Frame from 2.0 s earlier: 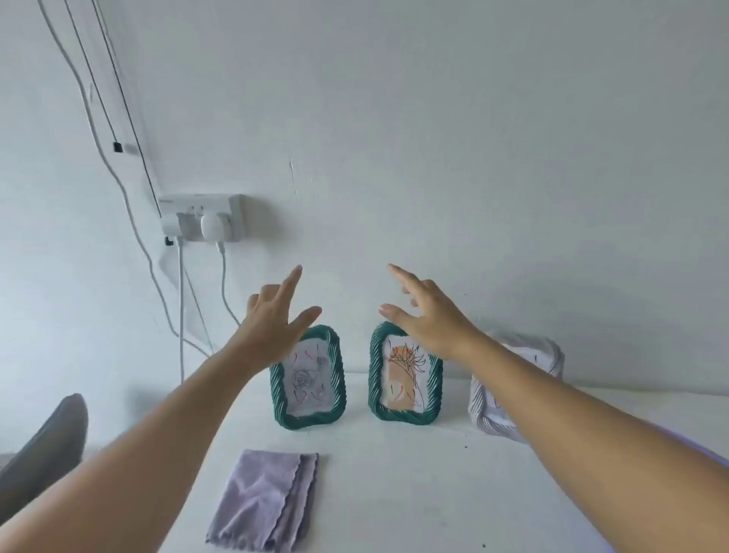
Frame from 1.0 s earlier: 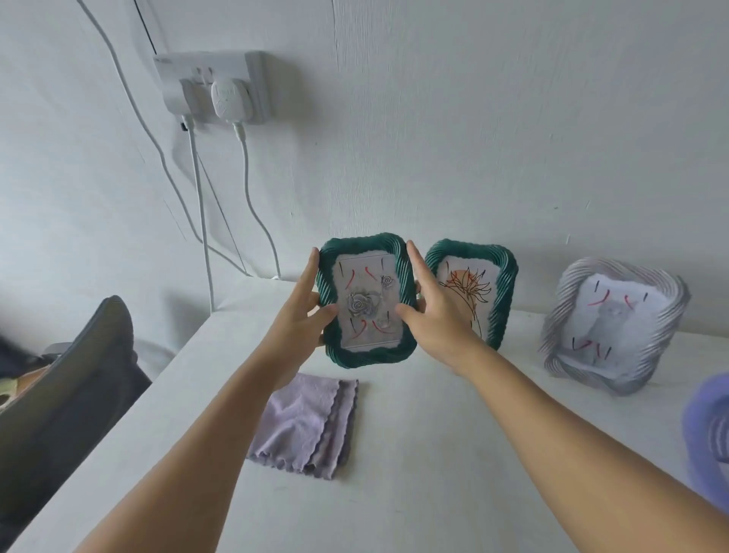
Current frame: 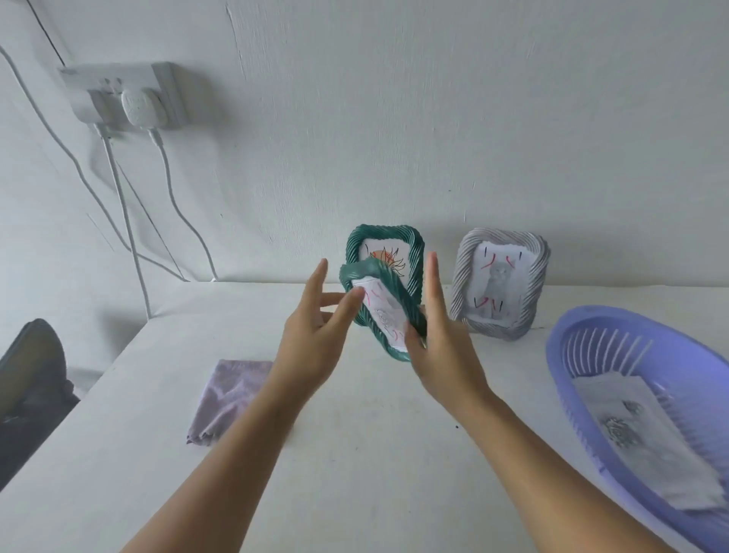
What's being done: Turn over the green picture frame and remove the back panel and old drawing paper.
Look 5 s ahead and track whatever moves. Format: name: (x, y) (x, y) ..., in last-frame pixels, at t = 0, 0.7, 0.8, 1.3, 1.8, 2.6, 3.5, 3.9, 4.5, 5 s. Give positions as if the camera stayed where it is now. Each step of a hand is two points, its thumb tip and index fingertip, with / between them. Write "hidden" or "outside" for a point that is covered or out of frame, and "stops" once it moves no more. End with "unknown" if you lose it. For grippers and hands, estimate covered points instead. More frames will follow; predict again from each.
green picture frame with gray drawing: (383, 310) (380, 394) (373, 399) (376, 407) (377, 408) (375, 409) (375, 397) stops
left hand: (358, 290)/(324, 256) (332, 338)/(342, 326) (331, 346)/(339, 331) (344, 362)/(340, 348) (336, 357)/(340, 348) (330, 370)/(318, 341) (344, 461)/(344, 435) (347, 460)/(350, 442) (348, 459)/(350, 449) (336, 385)/(331, 355)
right hand: (404, 324)/(432, 256) (383, 360)/(404, 314) (387, 365)/(408, 323) (394, 375)/(409, 347) (397, 351)/(405, 355) (414, 372)/(418, 341) (403, 465)/(405, 433) (400, 463)/(403, 433) (400, 462)/(405, 446) (415, 382)/(417, 352)

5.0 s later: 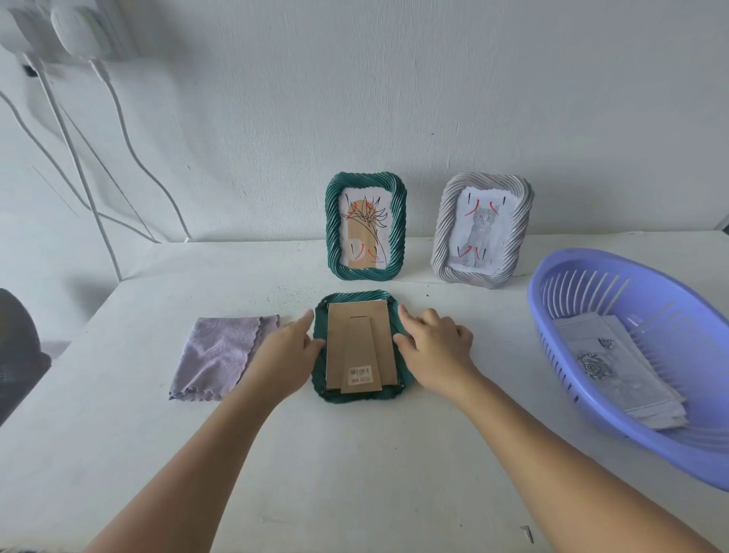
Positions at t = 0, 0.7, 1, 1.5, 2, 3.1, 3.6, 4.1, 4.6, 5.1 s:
green picture frame with gray drawing: (361, 347) (394, 349) stops
brown cardboard back panel: (360, 345) (360, 345) (395, 348) (393, 347) (393, 342) (300, 342) (304, 348) stops
old drawing paper: hidden hidden hidden hidden hidden (385, 343) (385, 343) (385, 343) (385, 343) (404, 342)
left hand: (320, 336)/(314, 308) (349, 339)/(358, 322) (352, 338)/(359, 312) (350, 339)/(358, 322) (346, 314)/(337, 290) (280, 329)/(275, 303) (283, 334)/(279, 313) (298, 317)/(299, 291) (355, 325)/(354, 300) (357, 325)/(354, 298)
right hand: (399, 331)/(401, 302) (432, 328)/(430, 304) (374, 340)/(399, 310) (379, 335)/(405, 321) (379, 332)/(407, 311) (320, 337)/(334, 326) (319, 345)/(329, 324) (357, 318)/(355, 292) (411, 331)/(423, 299) (420, 328)/(424, 285)

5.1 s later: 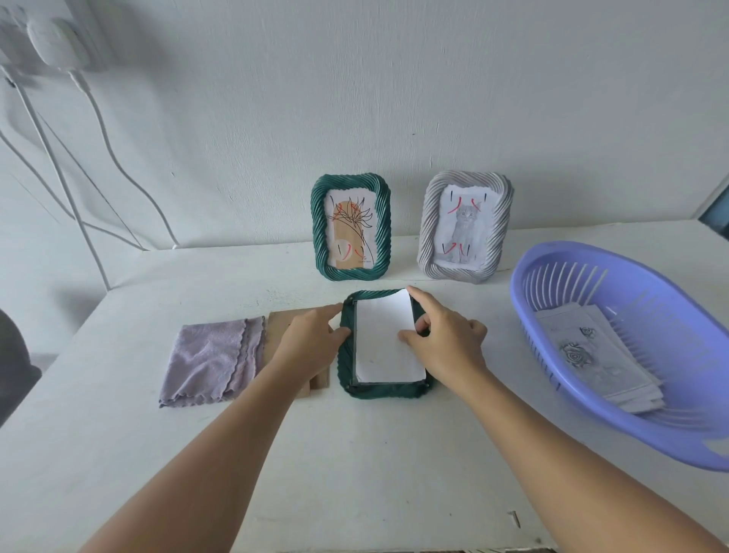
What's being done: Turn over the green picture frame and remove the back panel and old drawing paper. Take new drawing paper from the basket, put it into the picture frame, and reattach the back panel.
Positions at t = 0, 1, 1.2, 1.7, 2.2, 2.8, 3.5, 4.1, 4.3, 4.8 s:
old drawing paper: (387, 337) (411, 313) (453, 322) (529, 343) (530, 355) (511, 348) stops
new drawing paper with gray flower sketch: (592, 355) (592, 355) (592, 355) (592, 355) (592, 355) (576, 352) (579, 341) (540, 246) (449, 249) (382, 301)
purple plastic basket: (623, 350) (623, 350) (623, 350) (680, 340) (654, 345) (629, 346) (621, 346) stops
left hand: (346, 324)/(343, 298) (391, 294)/(369, 251) (428, 304)/(409, 259) (499, 323)/(476, 278) (510, 322)/(485, 279) (536, 307)/(509, 269) (540, 307)/(510, 267) (494, 229)/(467, 217) (447, 227)/(416, 216) (347, 279)/(336, 253)
right hand: (407, 325)/(410, 283) (453, 285)/(451, 243) (509, 302)/(515, 261) (542, 290)/(559, 250) (519, 306)/(547, 267) (585, 343)/(590, 322) (615, 327)/(609, 337) (575, 242)/(603, 167) (467, 255)/(490, 176) (391, 283)/(412, 236)

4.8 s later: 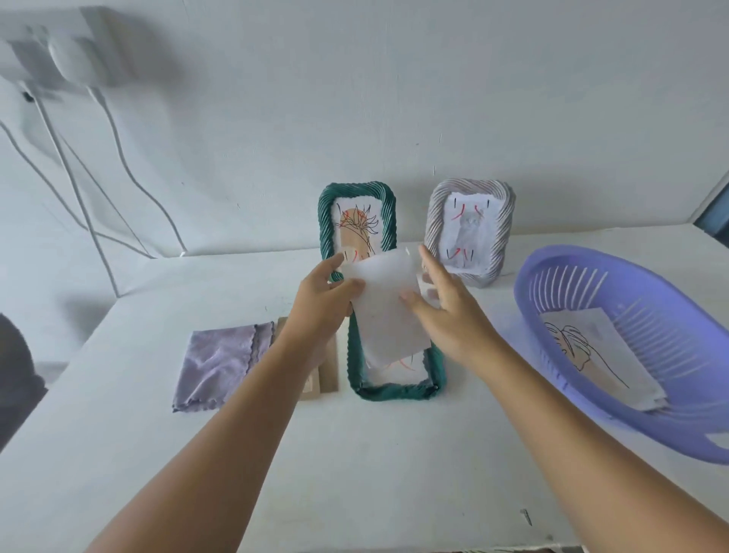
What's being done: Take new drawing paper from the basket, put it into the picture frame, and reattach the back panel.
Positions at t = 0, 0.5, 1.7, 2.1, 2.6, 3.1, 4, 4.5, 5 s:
brown cardboard back panel: (310, 360) (310, 360) (310, 360) (310, 360) (310, 360) (305, 349) (391, 313) (396, 331) (395, 339)
new drawing paper with gray flower sketch: (390, 306) (387, 334) (395, 345) (396, 345) (395, 344) (396, 344) (398, 378) (398, 378) hidden
left hand: (357, 284)/(345, 259) (370, 319)/(357, 276) (377, 332)/(369, 308) (376, 334)/(369, 310) (324, 333)/(307, 313) (317, 334)/(306, 313) (367, 301)/(354, 265) (375, 320)/(364, 281) (374, 331)/(360, 293)
right hand: (400, 288)/(420, 242) (404, 317)/(401, 282) (407, 334)/(407, 311) (409, 334)/(408, 311) (410, 334)/(407, 314) (409, 330)/(407, 310) (417, 305)/(427, 258) (415, 322)/(423, 276) (413, 327)/(417, 286)

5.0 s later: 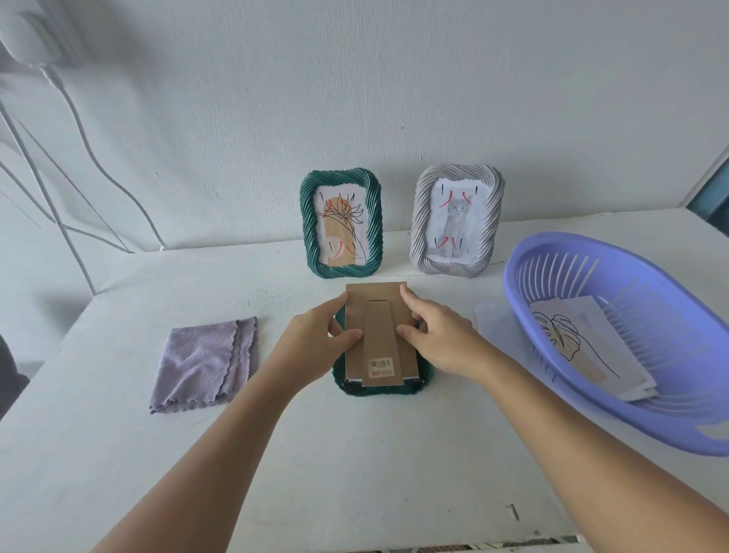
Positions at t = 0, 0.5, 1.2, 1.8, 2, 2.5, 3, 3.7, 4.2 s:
left hand: (359, 325)/(345, 285) (357, 331)/(350, 296) (348, 313)/(340, 303) (353, 313)/(341, 291) (354, 314)/(349, 296) (353, 315)/(347, 299) (351, 313)/(345, 300) (356, 387)/(355, 353) (354, 384)/(356, 356)
right hand: (399, 320)/(403, 277) (397, 325)/(399, 289) (401, 318)/(403, 290) (404, 316)/(411, 290) (404, 316)/(411, 290) (404, 315)/(407, 292) (407, 314)/(409, 289) (380, 354)/(387, 313) (380, 355)/(385, 314)

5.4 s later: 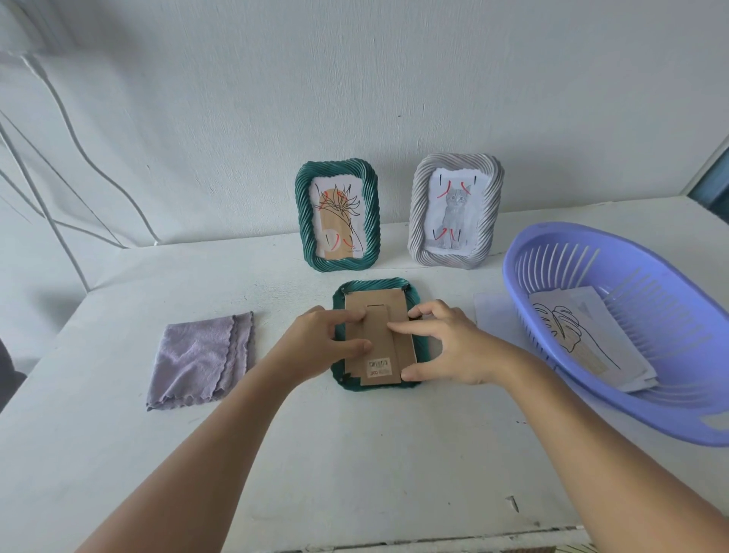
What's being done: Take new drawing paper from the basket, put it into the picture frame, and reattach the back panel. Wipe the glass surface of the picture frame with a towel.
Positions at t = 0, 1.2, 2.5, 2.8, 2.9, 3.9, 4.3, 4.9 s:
green picture frame with gray drawing: (379, 334) (380, 334) (327, 275) (333, 307) (332, 309) (335, 327) (341, 340) (341, 341)
new drawing paper with gray flower sketch: hidden hidden hidden (334, 303) (333, 305) (335, 325) (341, 336) (340, 337)
left hand: (371, 339)/(363, 307) (355, 319)/(320, 289) (319, 243)/(315, 237) (287, 278)/(282, 249) (285, 283)/(281, 253) (313, 329)/(279, 283) (314, 334)/(295, 298) (171, 344)/(149, 317)
right hand: (401, 374)/(388, 322) (418, 317)/(427, 279) (326, 302)/(349, 229) (361, 278)/(372, 236) (359, 286)/(369, 250) (359, 312)/(366, 265) (365, 326)/(373, 289) (367, 326)/(374, 290)

